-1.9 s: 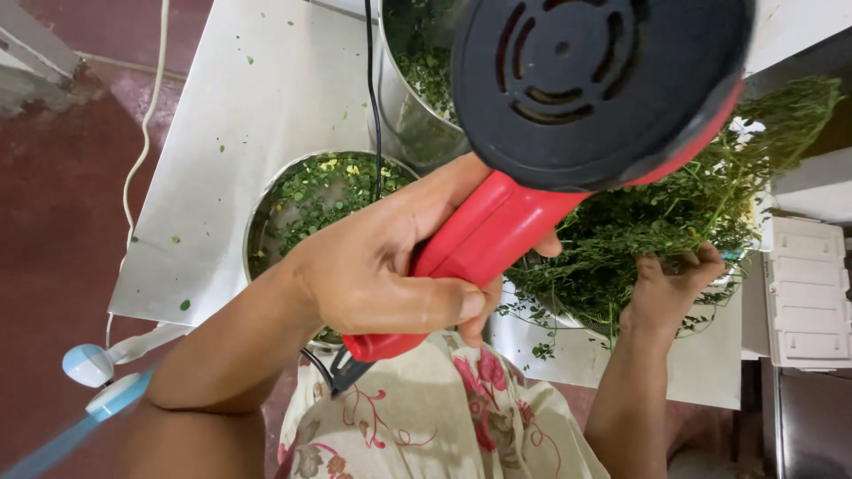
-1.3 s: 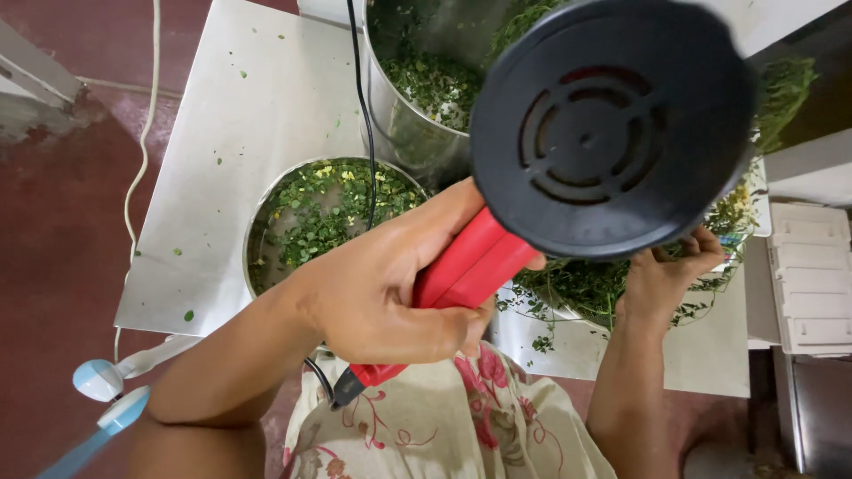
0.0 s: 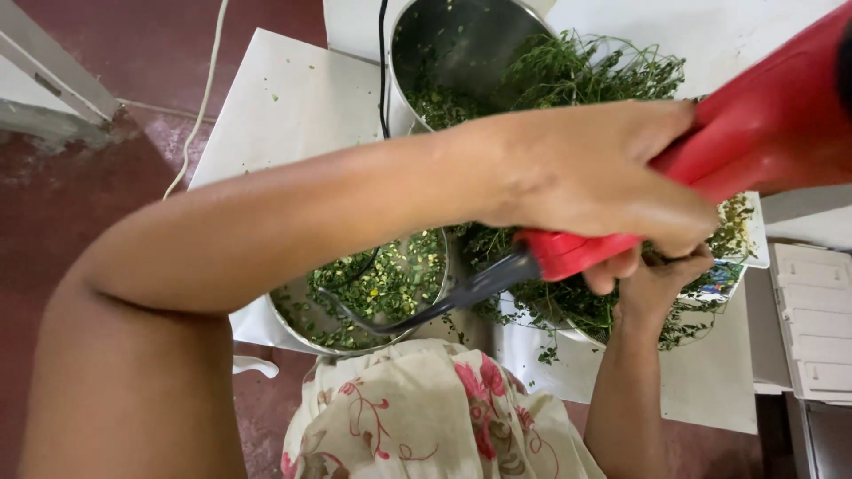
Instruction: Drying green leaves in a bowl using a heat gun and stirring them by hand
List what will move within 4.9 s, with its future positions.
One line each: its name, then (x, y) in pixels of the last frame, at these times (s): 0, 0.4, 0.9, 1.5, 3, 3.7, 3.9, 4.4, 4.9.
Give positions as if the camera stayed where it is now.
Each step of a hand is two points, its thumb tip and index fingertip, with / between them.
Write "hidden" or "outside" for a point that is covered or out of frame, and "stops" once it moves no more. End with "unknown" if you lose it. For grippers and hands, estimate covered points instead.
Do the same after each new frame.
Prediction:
red and black heat gun: (739, 140) (721, 127) (719, 119) (680, 141) (608, 93) (608, 103) (619, 106) (671, 125) (666, 151)
bunch of leafy green branches: (632, 213) (626, 226) (632, 217) (626, 218) (620, 197) (618, 198) (621, 199) (626, 206) (628, 221)
left hand: (691, 240)/(694, 214) (683, 222)/(665, 194) (681, 208)/(661, 193) (629, 225)/(627, 198) (570, 158)/(592, 132) (568, 171)/(586, 148) (580, 176)/(596, 152) (616, 198)/(621, 169) (601, 226)/(619, 202)
right hand: (609, 230)/(682, 238) (627, 253)/(682, 239) (627, 250)/(679, 238) (620, 244)/(681, 238) (621, 248)/(676, 238) (619, 244)/(675, 237) (620, 247)/(676, 236) (620, 248)/(676, 237) (623, 254)/(675, 237)

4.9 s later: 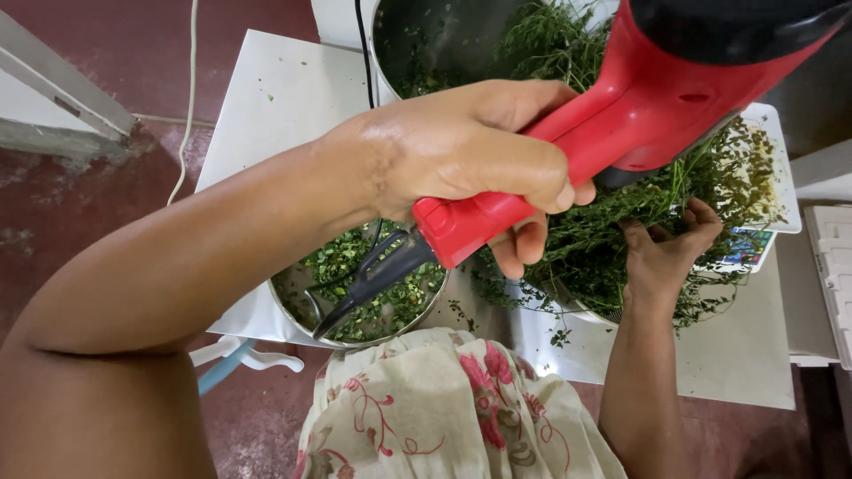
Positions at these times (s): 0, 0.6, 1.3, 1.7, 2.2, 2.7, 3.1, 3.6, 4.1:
red and black heat gun: (634, 109) (606, 133) (598, 93) (569, 86) (575, 87) (562, 94) (466, 63) (386, 152) (358, 185)
bunch of leafy green branches: (636, 193) (633, 190) (631, 176) (631, 170) (632, 167) (627, 171) (607, 159) (609, 160) (598, 180)
left hand: (563, 197)/(596, 170) (544, 214)/(554, 195) (548, 184)/(560, 156) (515, 180)/(538, 148) (516, 180)/(542, 154) (494, 191)/(515, 161) (382, 175)/(425, 137) (304, 218)/(333, 149) (316, 240)/(346, 207)
right hand: (634, 228)/(688, 206) (626, 218)/(686, 203) (629, 222)/(687, 205) (627, 219)/(686, 205) (629, 220)/(685, 206) (630, 220)/(688, 207) (629, 217)/(674, 206) (619, 217)/(671, 207) (626, 224)/(672, 210)

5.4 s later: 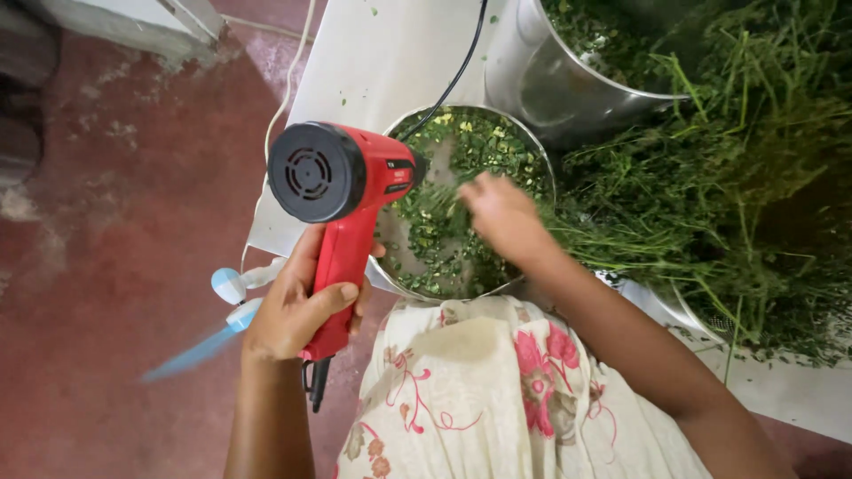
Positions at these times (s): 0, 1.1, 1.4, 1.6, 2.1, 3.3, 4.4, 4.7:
red and black heat gun: (357, 193) (374, 207) (375, 208) (369, 204) (362, 212) (353, 215) (437, 248) (459, 224)
left hand: (357, 291)/(351, 201) (371, 306)/(371, 215) (371, 309)/(376, 218) (366, 311)/(368, 219) (363, 313)/(361, 222) (361, 308)/(348, 220) (414, 330)/(432, 281) (437, 320)/(456, 238)
right hand: (479, 222)/(468, 201) (504, 216)/(501, 180) (470, 261)/(452, 240) (497, 225)/(498, 203) (463, 213)/(452, 190) (516, 249)/(499, 222) (542, 282)/(534, 262) (538, 284)/(532, 265)

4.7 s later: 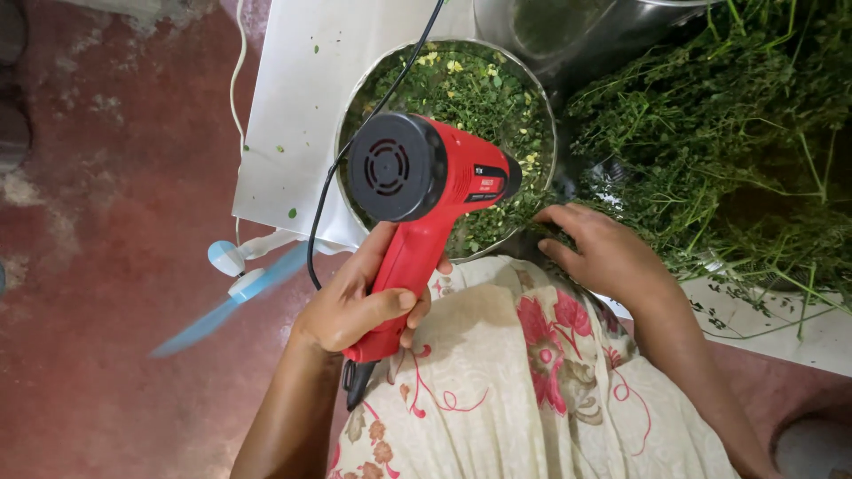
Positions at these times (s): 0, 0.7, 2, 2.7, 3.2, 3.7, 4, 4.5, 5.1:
red and black heat gun: (429, 194) (445, 198) (384, 149) outside outside stops
tall steel pot: (579, 29) (579, 29) (579, 29) (579, 29) (579, 29) (579, 29) (579, 29) outside outside
bunch of leafy green branches: (732, 149) (732, 149) outside outside outside outside outside outside outside
left hand: (415, 305)/(436, 207) (429, 301)/(448, 206) (381, 262)/(382, 158) (368, 50)/outside (371, 18)/outside outside outside outside outside
right hand: (540, 246)/(535, 224) (539, 247)/(535, 222) (806, 43)/outside (736, 117)/(806, 74) (659, 164)/(668, 135) (617, 150)/(615, 136) (644, 36)/(593, 65) outside/(577, 54) (812, 78)/outside

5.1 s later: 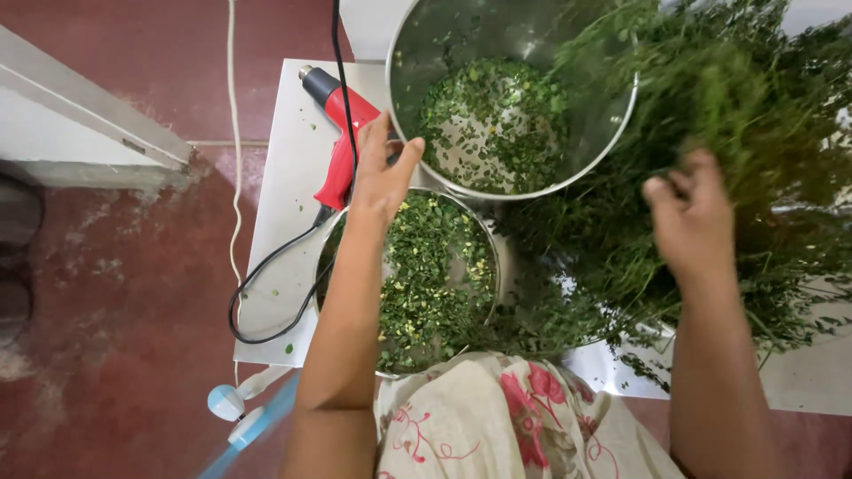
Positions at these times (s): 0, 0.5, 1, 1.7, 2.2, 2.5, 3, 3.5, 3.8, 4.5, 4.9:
tall steel pot: (510, 96) (504, 126) (507, 142) (527, 155) (528, 151) (528, 156) (530, 149) (530, 149) (528, 146) (540, 143) (531, 147)
left hand: (418, 139)/(403, 108) (391, 194)/(383, 152) (393, 204)/(385, 161) (403, 214)/(389, 178) (404, 211)/(382, 170) (406, 215)/(382, 172) (402, 218)/(392, 171) (406, 218)/(382, 174) (402, 213)/(376, 165) (405, 212)/(386, 165) (404, 218)/(391, 167)
right hand: (653, 184)/(680, 154) (628, 159)/(643, 135) (480, 176)/(479, 129) (452, 140)/(461, 122) (457, 178)/(453, 164) (441, 159)/(442, 145) (567, 133)/(573, 105) (438, 197)/(442, 176) (495, 195)/(505, 189) (425, 308)/(401, 288) (514, 183)/(516, 196)

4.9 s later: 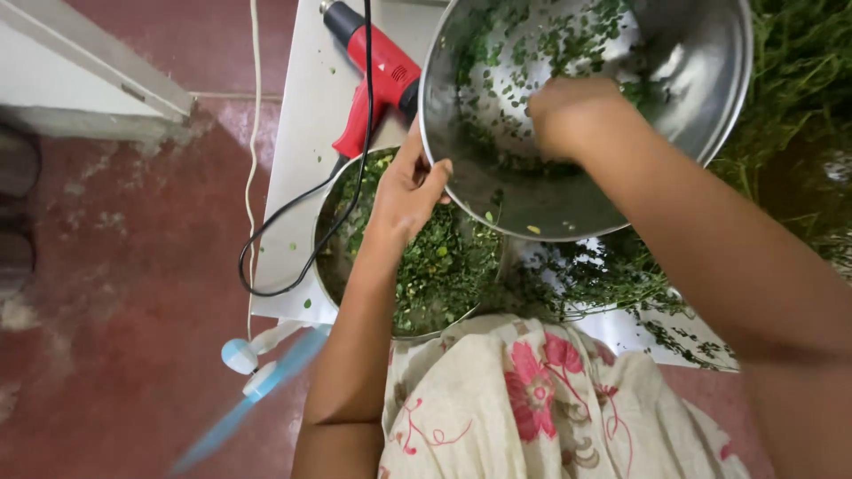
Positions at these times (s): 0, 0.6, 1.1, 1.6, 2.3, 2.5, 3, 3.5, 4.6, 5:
left hand: (445, 165)/(433, 108) (449, 171)/(431, 126) (450, 162)/(425, 109) (443, 164)/(421, 115) (446, 166)/(421, 116) (448, 167)/(422, 115) (449, 166)/(435, 109) (451, 163)/(426, 110) (449, 160)/(433, 107) (448, 167)/(433, 114)
right hand: (565, 132)/(565, 146) (463, 97)/(479, 86) outside (494, 111)/(500, 108) (561, 79)/(555, 42) (543, 59)/(541, 28) (590, 95)/(592, 99) (487, 88)/(481, 71) (490, 240)/(453, 254) (539, 95)/(510, 73)

